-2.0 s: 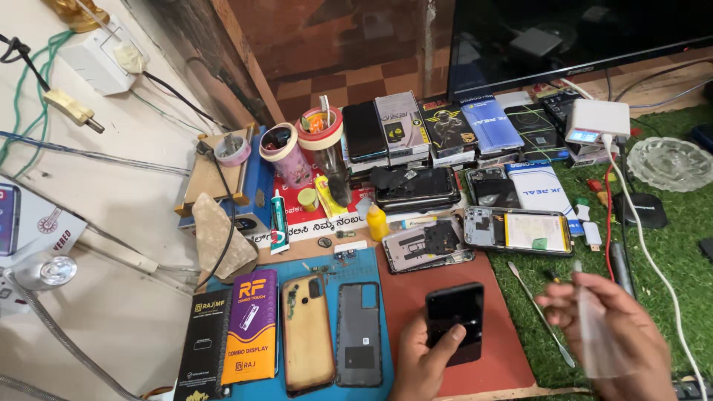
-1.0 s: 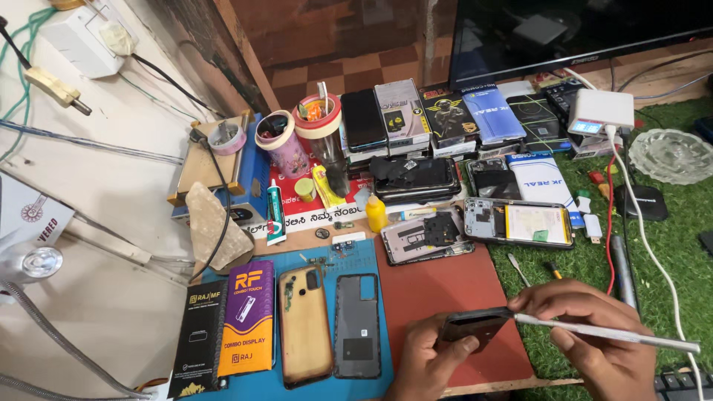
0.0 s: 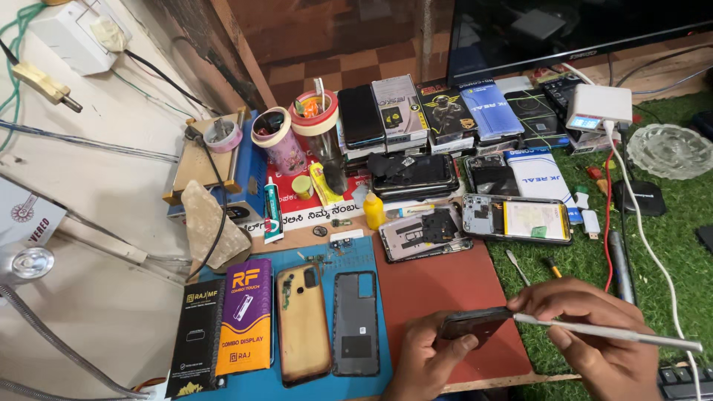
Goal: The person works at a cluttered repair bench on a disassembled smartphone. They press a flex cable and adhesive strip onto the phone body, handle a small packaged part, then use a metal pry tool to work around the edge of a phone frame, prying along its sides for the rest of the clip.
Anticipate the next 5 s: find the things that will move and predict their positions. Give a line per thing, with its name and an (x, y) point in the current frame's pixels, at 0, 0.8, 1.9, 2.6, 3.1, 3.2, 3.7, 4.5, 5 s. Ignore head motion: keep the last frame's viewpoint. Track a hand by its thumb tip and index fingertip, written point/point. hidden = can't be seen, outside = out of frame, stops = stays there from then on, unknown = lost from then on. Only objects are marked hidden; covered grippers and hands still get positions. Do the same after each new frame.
silver metal pry knife: (604, 332) (590, 300) (560, 273) (554, 272) (561, 282) (561, 282) (553, 286) (606, 360) (574, 360)
left hand: (472, 339)/(471, 330) (472, 341)/(471, 328) (474, 348)/(467, 308) (509, 358)/(445, 305) (500, 337)/(458, 312) (500, 327)/(451, 305) (497, 341)/(455, 318) (485, 345)/(447, 315) (494, 353)/(442, 313)
right hand: (548, 325)/(540, 316) (544, 313)/(532, 308) (535, 299)/(524, 296) (527, 293)/(515, 290) (529, 302)/(517, 297) (529, 302)/(516, 295) (522, 308)/(511, 305) (563, 350)/(551, 341) (535, 357)/(519, 344)

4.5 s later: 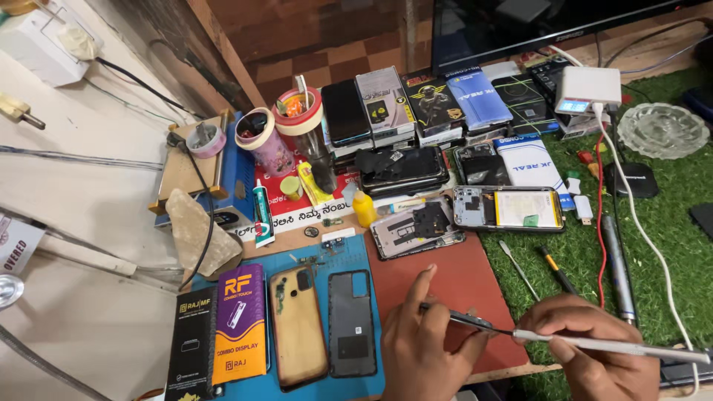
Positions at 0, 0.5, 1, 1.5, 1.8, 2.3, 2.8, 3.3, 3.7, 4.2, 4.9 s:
black smartphone: (459, 319) (462, 321) (463, 324) (463, 319) (460, 315) (457, 319) (419, 315) (416, 309) (416, 313) (431, 325) (425, 314)
silver metal pry knife: (604, 345) (572, 347) (550, 342) (571, 369) (552, 359) (547, 361) (515, 375) (507, 366) (510, 372) (520, 376) (536, 346)
left hand: (483, 336)/(443, 310) (492, 344)/(438, 308) (492, 349)/(437, 316) (497, 357)/(438, 308) (464, 320)/(436, 302) (484, 331)/(432, 308) (412, 314)/(379, 298) (402, 304)/(376, 291) (404, 312)/(378, 292) (437, 334)/(402, 311) (432, 314)/(386, 299)
right hand: (560, 337)/(548, 329) (533, 346)/(517, 333) (545, 349)/(521, 330) (532, 356)/(518, 338) (520, 353)/(507, 334) (511, 359)/(500, 338) (481, 369)/(480, 348) (481, 361)/(477, 341) (479, 369)/(479, 348) (495, 364)/(492, 353) (515, 341)/(499, 336)

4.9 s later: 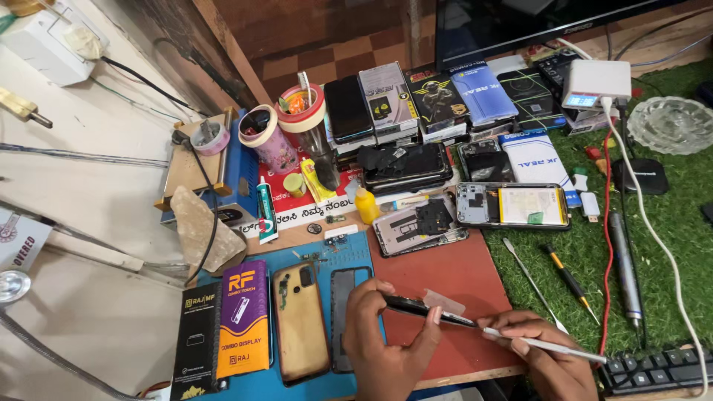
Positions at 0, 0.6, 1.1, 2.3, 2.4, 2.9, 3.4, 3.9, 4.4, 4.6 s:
black smartphone: (428, 311) (435, 312) (427, 304) (432, 275) (439, 270) (437, 293) (430, 286) stops
silver metal pry knife: (541, 344) (536, 350) (546, 346) (470, 327) (469, 309) (478, 288) (533, 324) (502, 329) (501, 331) (500, 335)
left hand: (435, 311)/(388, 296) (448, 311)/(403, 291) (415, 297)/(380, 290) (431, 309)/(432, 293) (439, 302)/(441, 284) (429, 310)/(439, 287) (441, 308)/(422, 263) (437, 294)/(413, 251) stops
right hand: (519, 339)/(503, 333) (511, 344)/(500, 341) (521, 344)/(506, 334) (428, 340)/(457, 315) (428, 323)/(458, 290) (448, 329)/(448, 277) (516, 312)/(509, 300) (481, 320)/(478, 305) (483, 321)/(478, 306) (480, 323)/(475, 311)

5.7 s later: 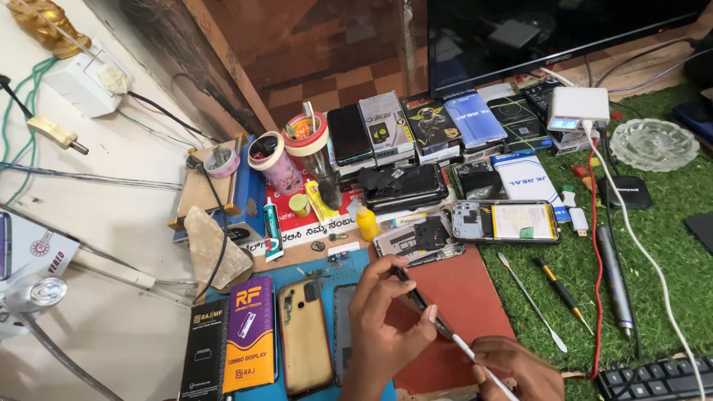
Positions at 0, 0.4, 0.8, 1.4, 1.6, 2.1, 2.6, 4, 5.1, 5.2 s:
black smartphone: (421, 304) (422, 306) (427, 307) (425, 306) (422, 308) (423, 315) (388, 299) (461, 316) stops
silver metal pry knife: (485, 370) (485, 373) (489, 375) (481, 371) (475, 366) (495, 369) (516, 365) (540, 301) (533, 301) (533, 300)
left hand: (431, 309)/(408, 286) (429, 309)/(411, 289) (436, 310)/(414, 292) (424, 298)/(402, 283) (416, 293)/(397, 277) (393, 284)/(380, 274) (373, 282)/(359, 270) (405, 355)/(385, 326) (415, 358)/(390, 325) (416, 358)/(392, 324)
right hand: (477, 360)/(484, 357) (475, 361)/(481, 362) (479, 366)/(485, 365) (480, 370)/(485, 369) (480, 362)/(484, 369) (505, 380)/(505, 372) (542, 370)/(527, 365) (506, 334)/(524, 289) (502, 337)/(517, 291) (502, 335)/(516, 292)

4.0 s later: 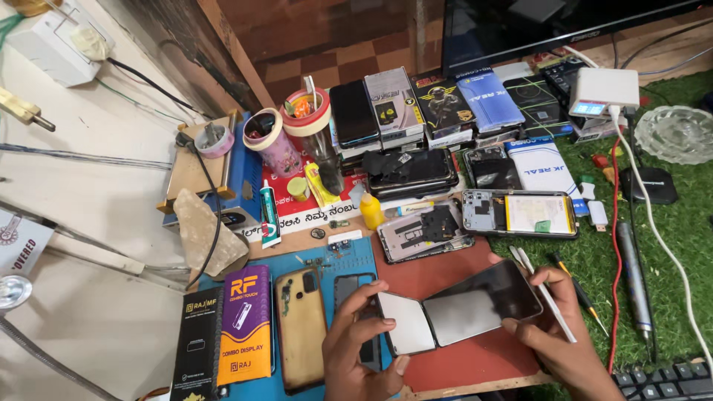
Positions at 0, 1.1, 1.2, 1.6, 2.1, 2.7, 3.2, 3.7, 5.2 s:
black smartphone: (466, 310) (463, 309) (463, 309) (463, 308) (401, 315) (406, 308) (438, 317) (488, 349) (487, 348)
silver metal pry knife: (547, 295) (541, 295) (541, 295) (540, 294) (458, 343) (454, 311) (487, 348) (596, 373) (594, 381)
left hand: (407, 350)/(388, 320) (417, 352)/(393, 318) (419, 352)/(395, 318) (419, 351)/(396, 316) (425, 354)/(401, 310) (420, 347)/(399, 296) (417, 328)/(418, 296) (452, 347)/(464, 327) (526, 374)/(465, 325)
right hand: (509, 327)/(531, 282) (506, 331)/(524, 285) (506, 329)/(524, 285) (509, 329)/(522, 282) (435, 394)/(421, 333) (429, 356)/(422, 298) (444, 352)/(465, 320) (580, 358)/(561, 343) (586, 376)/(576, 357)

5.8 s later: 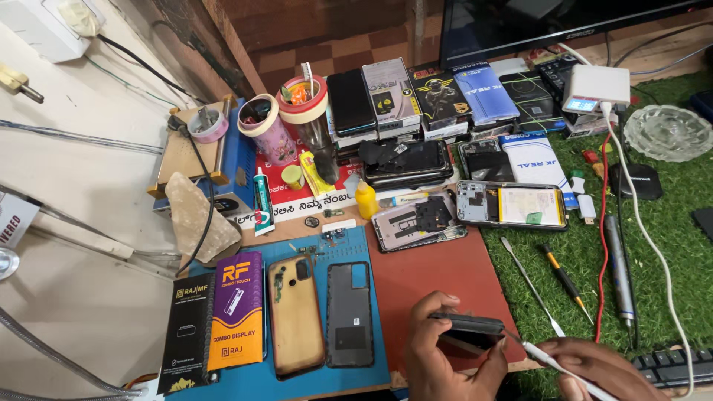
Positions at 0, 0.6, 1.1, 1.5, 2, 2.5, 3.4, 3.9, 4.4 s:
black smartphone: (468, 332) (470, 333) (473, 335) (476, 334) (476, 332) (473, 322) (452, 284) (453, 289) (462, 292)
silver metal pry knife: (568, 373) (552, 372) (555, 372) (554, 372) (596, 363) (621, 338) (542, 316) (516, 320) (535, 292)
left hand: (499, 339)/(445, 315) (508, 346)/(447, 317) (509, 349)/(453, 324) (512, 346)/(453, 319) (509, 345)/(453, 318) (498, 337)/(445, 308) (491, 299)/(423, 267) (494, 299)/(429, 273) (499, 306)/(435, 274)
right hand: (560, 375)/(554, 351) (546, 373)/(543, 355) (546, 370)/(540, 349) (547, 366)/(542, 351) (548, 343)/(545, 336) (591, 328)/(574, 313) (490, 299)/(497, 286) (469, 296)/(479, 282) (486, 294)/(484, 279)

